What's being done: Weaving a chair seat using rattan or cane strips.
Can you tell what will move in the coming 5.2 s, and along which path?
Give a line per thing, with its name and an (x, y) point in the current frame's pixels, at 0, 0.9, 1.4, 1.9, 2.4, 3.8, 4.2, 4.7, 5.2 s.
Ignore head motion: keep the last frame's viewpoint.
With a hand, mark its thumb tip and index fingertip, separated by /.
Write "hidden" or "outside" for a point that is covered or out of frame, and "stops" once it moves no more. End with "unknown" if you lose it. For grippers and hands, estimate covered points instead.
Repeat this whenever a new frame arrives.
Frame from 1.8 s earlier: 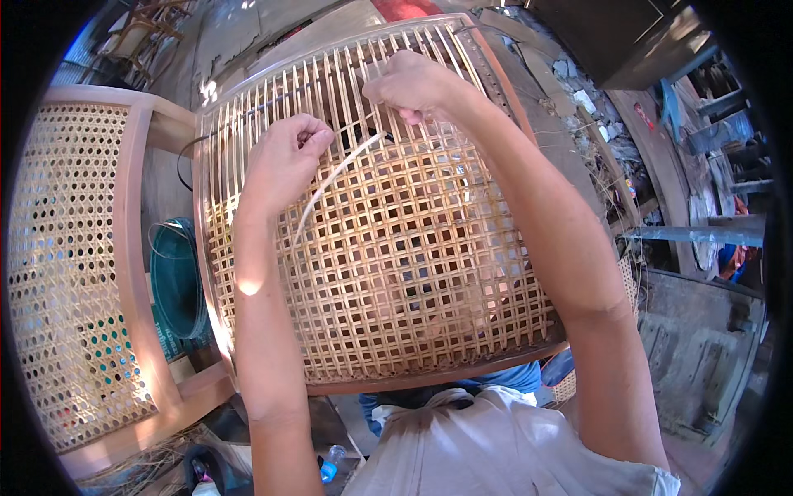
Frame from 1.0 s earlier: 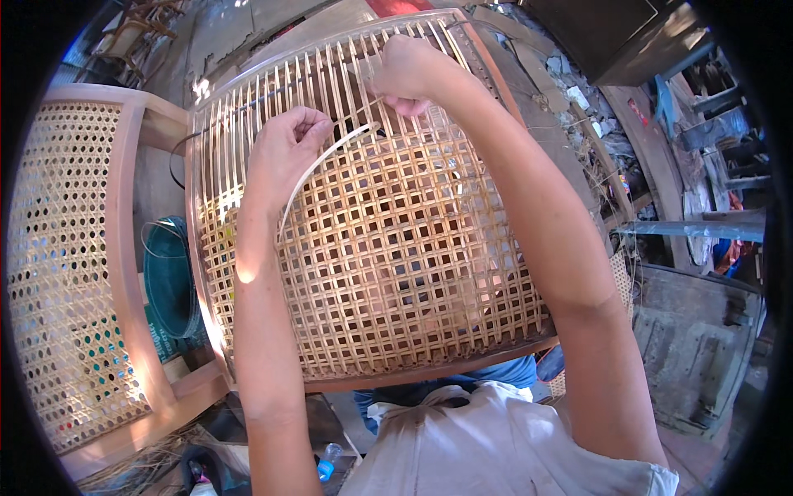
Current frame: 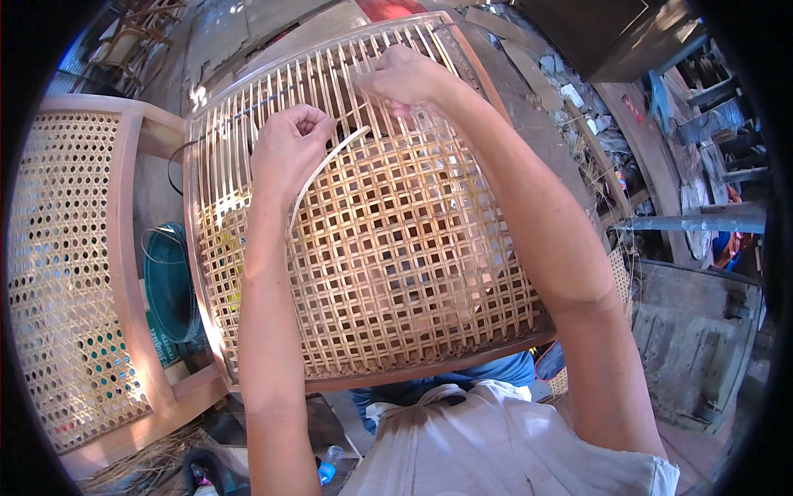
thin pale rattan strip: (322, 162) (467, 5) (362, 116) (358, 118) (360, 118) (366, 120) (365, 119) (359, 138) (363, 125)
left hand: (332, 123)/(327, 129) (436, 30)/(440, 31) (348, 107)/(346, 111) (335, 105)/(335, 109) (352, 107)/(350, 110) (361, 104)/(356, 112) (357, 108)/(355, 114) (384, 102)/(363, 118) (353, 113)/(354, 119)
right hand: (365, 84)/(384, 99) (528, 1)/(557, 33) (386, 81)/(398, 94) (371, 78)/(398, 92) (390, 74)/(410, 89) (392, 71)/(417, 74) (393, 66)/(416, 79) (401, 88)/(420, 97) (391, 72)/(423, 93)

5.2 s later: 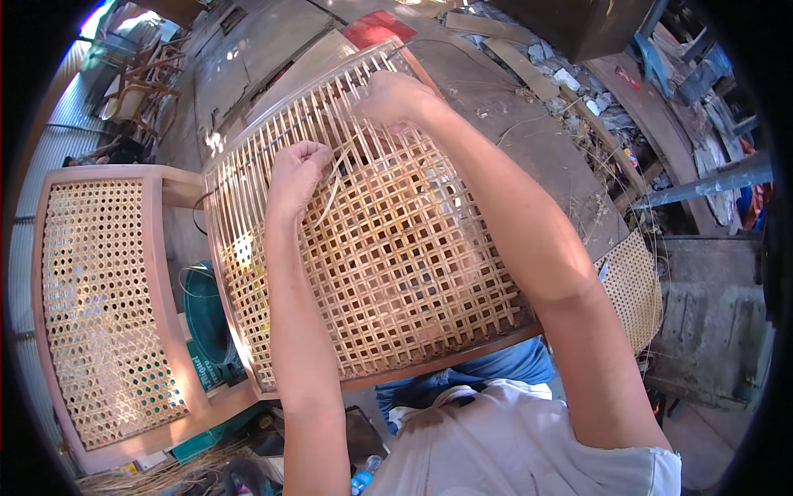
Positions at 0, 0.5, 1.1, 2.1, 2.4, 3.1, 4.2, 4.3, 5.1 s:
thin pale rattan strip: (339, 162) (337, 163) (344, 155) (400, 51) (355, 144) (354, 146) (368, 141) (369, 141) (393, 119)
left hand: (329, 153)/(332, 158) (327, 155)/(329, 159) (343, 138)/(339, 150) (376, 75)/(383, 85) (347, 128)/(348, 137) (353, 130)/(350, 141) (366, 130)/(364, 137) (364, 130)/(362, 138) (373, 125)/(368, 139)
right hand: (351, 111)/(386, 121) (354, 115)/(379, 117) (360, 113)/(378, 119) (439, 25)/(436, 30) (380, 102)/(391, 106) (366, 102)/(396, 103) (398, 98)/(415, 98) (391, 99)/(410, 98) (415, 90)/(423, 93)

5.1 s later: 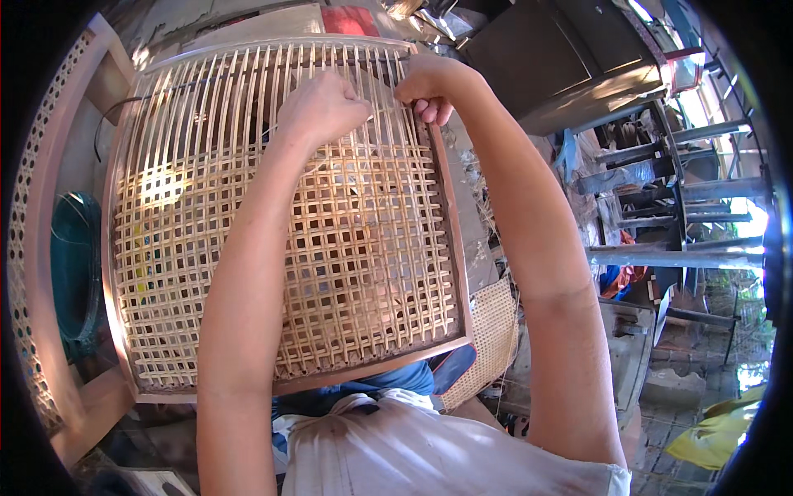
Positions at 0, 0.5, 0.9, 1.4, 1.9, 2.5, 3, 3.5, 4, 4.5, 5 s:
thin pale rattan strip: (375, 114) (375, 114) (383, 110) (412, 113) (359, 113) (371, 113) (422, 125) (462, 133) (420, 125) (453, 132) (506, 96)
left hand: (359, 110)/(343, 121) (356, 110)/(346, 115) (364, 112)/(352, 117) (363, 118)/(359, 117) (258, 125)/(247, 128) (198, 85)/(205, 77) (234, 116)/(241, 109) (280, 134)/(278, 133) (284, 136)/(279, 138) (293, 147)/(287, 139) (401, 180)/(363, 126)
right hand: (407, 100)/(413, 106) (402, 96)/(411, 103) (409, 103)/(413, 103) (472, 113)/(474, 90) (466, 149)/(457, 141) (444, 97)/(427, 99) (509, 110)/(492, 116) (534, 150)/(522, 138) (456, 88)/(442, 85) (493, 102)/(480, 100) (475, 111)/(462, 98)

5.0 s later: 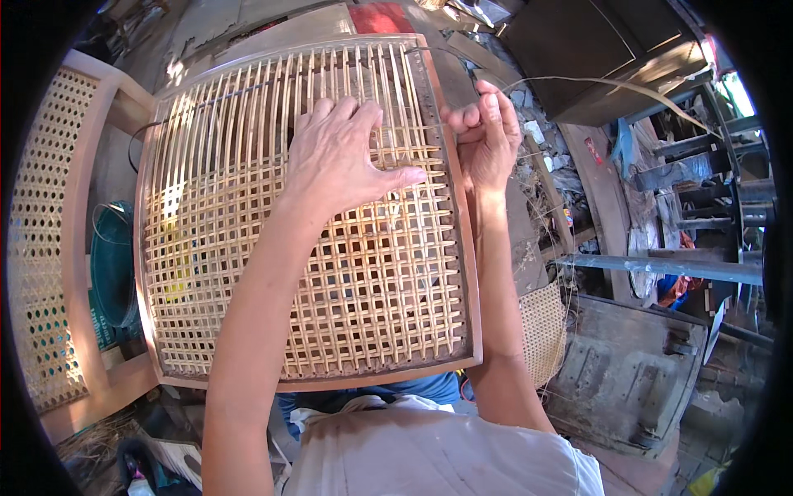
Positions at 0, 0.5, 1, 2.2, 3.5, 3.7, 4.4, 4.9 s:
thin pale rattan strip: (527, 79) (512, 91) (538, 89) (525, 101) (538, 98) (533, 97) (519, 106) (524, 105)
left hand: (414, 182)/(370, 127) (420, 178)/(373, 129) (433, 181)/(393, 133) (369, 191)/(326, 142) (377, 133)/(389, 126) (361, 120)/(383, 127) (294, 142)/(315, 144) (317, 167)/(322, 145)
right hand: (492, 99)/(478, 86) (497, 100)/(483, 90) (503, 107)/(491, 96) (506, 116)/(499, 104) (504, 113)/(497, 102) (502, 114)/(494, 104) (508, 113)/(499, 99) (509, 113)/(501, 101)

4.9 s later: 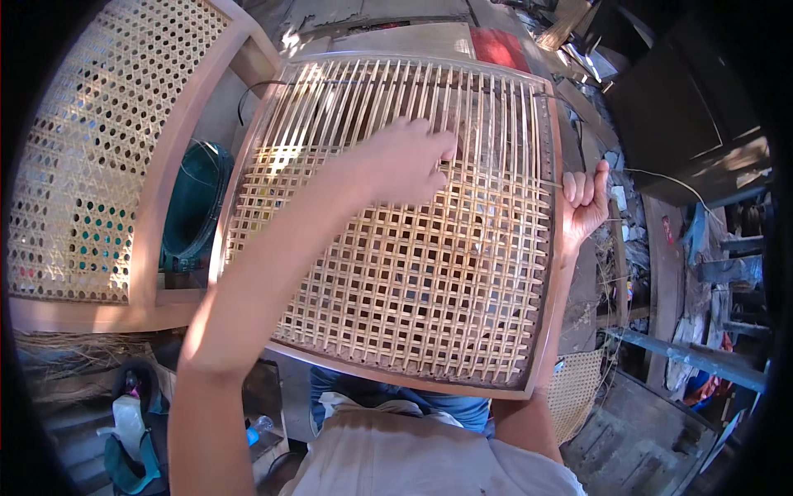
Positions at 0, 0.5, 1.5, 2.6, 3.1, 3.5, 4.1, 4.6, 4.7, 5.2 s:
thin pale rattan strip: (619, 170) (602, 194) stops
thin pale rattan strip: hidden hidden (676, 313) (576, 416) (582, 283) (577, 218) (526, 209) (521, 205) (527, 208) (532, 190)
left hand: (432, 176)/(439, 157) (387, 225)/(389, 183) (388, 211)/(388, 174) (589, 348)/(605, 276) (550, 243)/(528, 246) (533, 207)/(513, 212) (512, 201)/(496, 208) (503, 194)/(488, 204) (508, 199)/(495, 209) (513, 204)/(500, 211)
right hand: (606, 174)/(602, 161) (549, 215)/(530, 211) (717, 395)/(711, 403) (676, 387)/(696, 375) (596, 311)/(604, 300) (577, 241)/(573, 231) (520, 213)/(516, 199) (520, 204)/(517, 196) (526, 209)/(526, 199) (527, 194)/(522, 187)

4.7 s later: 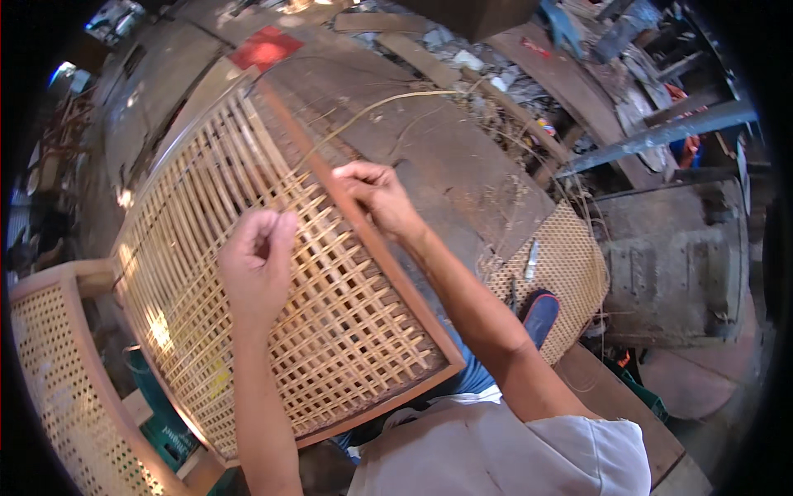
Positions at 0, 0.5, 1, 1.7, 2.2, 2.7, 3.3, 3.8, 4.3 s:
thin pale rattan strip: (337, 181) (327, 162) (324, 160) (306, 154) (171, 157) (354, 179) (320, 74) (256, 143) (125, 162)
left hand: (282, 217)/(281, 236) (289, 218)/(286, 234) (293, 187)/(292, 152) (295, 166)/(296, 141) unknown
right hand: (336, 183)/(328, 176) (325, 170)/(317, 170) (329, 169)/(320, 163) (330, 176)/(319, 175) (379, 172)/(375, 172) (345, 170)/(339, 172) (339, 168)/(335, 167) (329, 162)/(322, 165) (310, 167)/(324, 183)

